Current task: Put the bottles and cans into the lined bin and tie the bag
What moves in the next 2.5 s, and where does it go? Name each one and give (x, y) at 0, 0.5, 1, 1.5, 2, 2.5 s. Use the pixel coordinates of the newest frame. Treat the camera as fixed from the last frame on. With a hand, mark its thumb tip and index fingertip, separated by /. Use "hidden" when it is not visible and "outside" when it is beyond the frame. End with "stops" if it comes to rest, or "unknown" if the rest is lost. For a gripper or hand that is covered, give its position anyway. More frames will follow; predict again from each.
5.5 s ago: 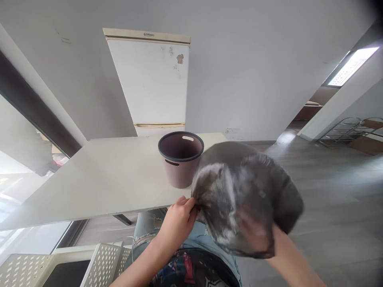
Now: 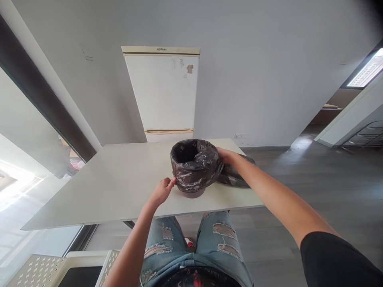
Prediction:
black plastic bin liner: (196, 164) (195, 164) (194, 168) (191, 166) (194, 151) (218, 138)
small mauve waste bin: (194, 170) (194, 170) (194, 170) (192, 168) (194, 152) (218, 142)
left hand: (176, 177)/(176, 188) (166, 165)/(172, 158) (168, 170)/(170, 165) (161, 182)/(163, 176) stops

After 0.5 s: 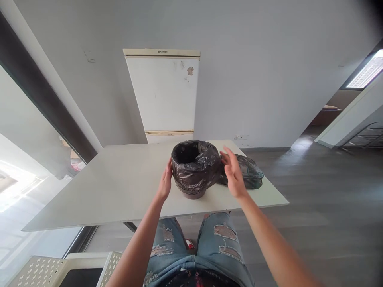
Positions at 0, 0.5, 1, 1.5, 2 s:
black plastic bin liner: (195, 165) (194, 169) (191, 167) (194, 152) (218, 139)
small mauve waste bin: (194, 171) (194, 171) (192, 168) (195, 153) (218, 142)
left hand: (166, 166)/(172, 159) (168, 171)/(170, 165) (161, 182)/(163, 177) stops
right hand: (226, 164)/(224, 149) (220, 175)/(225, 159) (200, 176)/(195, 163) (199, 155)/(196, 144) (213, 138)/(213, 130)

